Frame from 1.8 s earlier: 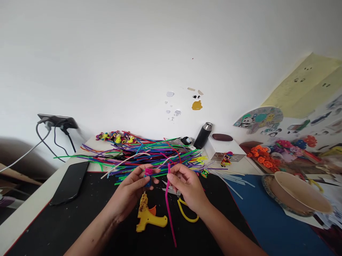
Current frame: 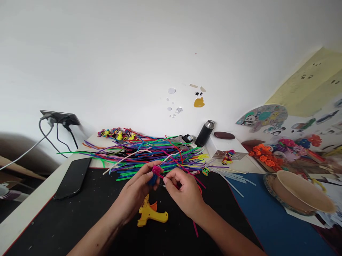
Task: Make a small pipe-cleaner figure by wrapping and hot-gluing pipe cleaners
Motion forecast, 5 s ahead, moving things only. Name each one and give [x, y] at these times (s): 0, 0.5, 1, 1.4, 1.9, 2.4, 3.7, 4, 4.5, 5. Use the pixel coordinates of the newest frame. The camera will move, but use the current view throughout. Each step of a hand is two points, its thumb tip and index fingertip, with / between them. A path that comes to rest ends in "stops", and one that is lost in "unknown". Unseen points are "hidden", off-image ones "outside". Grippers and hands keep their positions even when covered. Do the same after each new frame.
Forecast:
small blue, green and magenta pipe-cleaner figure: [154, 176] [156, 175] [155, 175] [156, 175] [156, 175] [156, 176] [156, 180] [157, 181] stops
left hand: [154, 171]/[160, 163] [157, 172]/[161, 163] [157, 173]/[160, 164] [157, 173]/[160, 165] [158, 173]/[161, 166] [157, 173]/[159, 166] [158, 175]/[162, 166] stops
right hand: [164, 179]/[166, 185] [166, 180]/[167, 185] [166, 180]/[167, 186] [165, 181]/[167, 186] [165, 181]/[167, 187] [164, 181]/[166, 187] [161, 181]/[163, 187] [160, 181]/[161, 185] [160, 183]/[162, 186] [159, 183]/[157, 183]

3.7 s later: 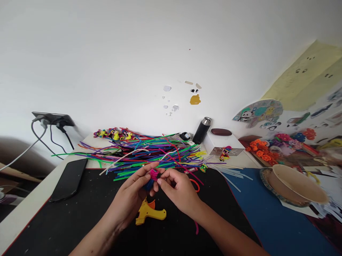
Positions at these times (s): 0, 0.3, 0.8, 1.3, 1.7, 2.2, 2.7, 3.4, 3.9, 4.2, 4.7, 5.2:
small blue, green and magenta pipe-cleaner figure: [152, 178] [153, 180] [153, 182] [153, 182] [152, 182] [151, 185] [153, 185] [156, 187] [158, 188] [156, 190] stops
long magenta pipe cleaner: [196, 225] [195, 221] [194, 222] [196, 225] [198, 230] [188, 220] [185, 217] [187, 217] [190, 217] stops
left hand: [153, 174]/[157, 164] [155, 175]/[159, 165] [155, 175]/[161, 165] [154, 176]/[159, 164] [154, 176]/[159, 165] [152, 180]/[159, 165] [154, 180]/[160, 163] [158, 180]/[165, 170] [156, 179]/[162, 173] [157, 184]/[161, 179] [159, 185]/[159, 183] [159, 187]/[160, 182]
right hand: [157, 180]/[160, 185] [155, 179]/[157, 183] [155, 182]/[158, 185] [155, 182]/[153, 182] [157, 183]/[154, 184] [154, 183]/[149, 185] [158, 183]/[152, 184] [161, 185]/[157, 187] [163, 186]/[158, 186] [162, 189]/[157, 188] stops

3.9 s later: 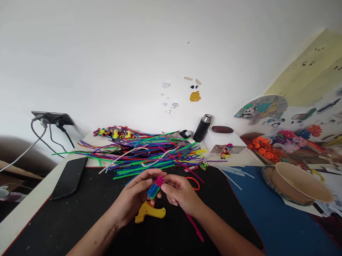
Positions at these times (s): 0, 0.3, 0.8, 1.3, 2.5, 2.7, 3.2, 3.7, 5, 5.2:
small blue, green and magenta pipe-cleaner figure: [156, 186] [155, 189] [155, 190] [156, 190] [155, 184] [155, 184] [155, 183] [155, 183] [154, 179] [154, 179]
long magenta pipe cleaner: [189, 217] [189, 218] [190, 219] [191, 219] [189, 227] [190, 227] [190, 226] [187, 231] stops
left hand: [154, 178]/[161, 172] [155, 183]/[159, 178] [157, 184]/[158, 182] [158, 186]/[158, 181] [156, 181]/[157, 174] [156, 181]/[157, 174] [156, 180]/[157, 174] [156, 179]/[156, 173] [154, 177]/[156, 167] [153, 176]/[154, 167]
right hand: [161, 185]/[157, 185] [160, 188]/[155, 186] [160, 189]/[156, 189] [160, 188]/[157, 188] [161, 183]/[162, 182] [161, 183]/[162, 182] [160, 182]/[162, 183] [161, 181]/[160, 182] [161, 177]/[161, 180] [160, 177]/[161, 181]

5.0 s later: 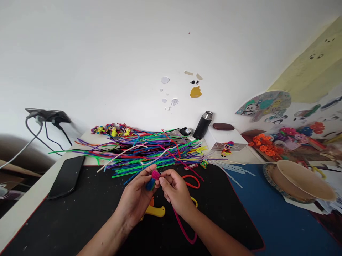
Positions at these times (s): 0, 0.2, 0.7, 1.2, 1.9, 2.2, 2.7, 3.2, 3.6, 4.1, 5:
small blue, green and magenta pipe-cleaner figure: [153, 178] [153, 178] [153, 179] [154, 180] [154, 182] [156, 183] [157, 182] [158, 184] [159, 174] [166, 160] [168, 163]
long magenta pipe cleaner: [184, 232] [184, 232] [184, 232] [183, 233] [181, 235] [182, 233] [186, 227] [186, 222] [183, 210] [183, 197] [188, 199]
left hand: [153, 176]/[155, 166] [153, 175]/[153, 166] [152, 176]/[153, 165] [153, 176]/[152, 166] [152, 179]/[153, 168] [155, 180]/[154, 170] [157, 180]/[156, 172] [158, 180]/[158, 172] [160, 171]/[160, 165] [167, 156]/[163, 153] [168, 171]/[171, 155]
right hand: [160, 176]/[160, 179] [160, 177]/[160, 180] [158, 178]/[161, 183] [157, 180]/[161, 185] [158, 181]/[160, 185] [159, 179]/[162, 184] [162, 179]/[160, 179] [163, 180]/[160, 182] [163, 168]/[159, 176] [170, 156]/[169, 164] [172, 159]/[170, 165]

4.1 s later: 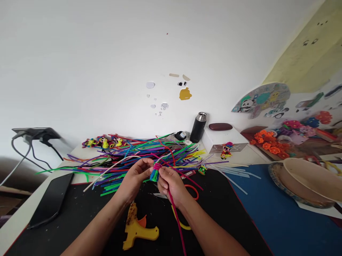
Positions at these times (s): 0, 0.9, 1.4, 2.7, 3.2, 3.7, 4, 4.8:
long magenta pipe cleaner: [176, 215] [182, 218] [183, 219] [182, 220] [181, 218] [181, 213] [180, 213] [180, 217]
left hand: [156, 167]/[153, 164] [158, 185]/[161, 166] [160, 185]/[162, 169] [160, 183]/[165, 168] [161, 182]/[166, 168] [161, 182]/[161, 164] [162, 182]/[160, 166] [160, 180]/[164, 168]

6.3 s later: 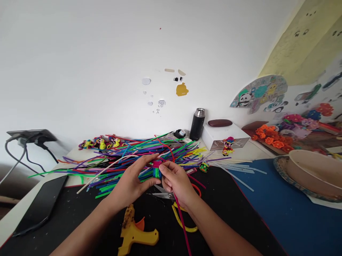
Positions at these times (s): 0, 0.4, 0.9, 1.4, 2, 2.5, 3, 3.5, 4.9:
left hand: [159, 178]/[159, 157] [160, 178]/[159, 157] [160, 179]/[160, 159] [155, 163]/[156, 164] [157, 178]/[158, 165] [153, 175]/[157, 161] [154, 177]/[158, 162] [154, 178]/[160, 161] [154, 177]/[159, 164]
right hand: [160, 164]/[161, 171] [160, 165]/[161, 171] [160, 164]/[162, 171] [159, 165]/[161, 172] [156, 168]/[159, 172] [155, 169]/[160, 175] [155, 168]/[160, 175] [155, 169]/[159, 173] [151, 172]/[154, 175]

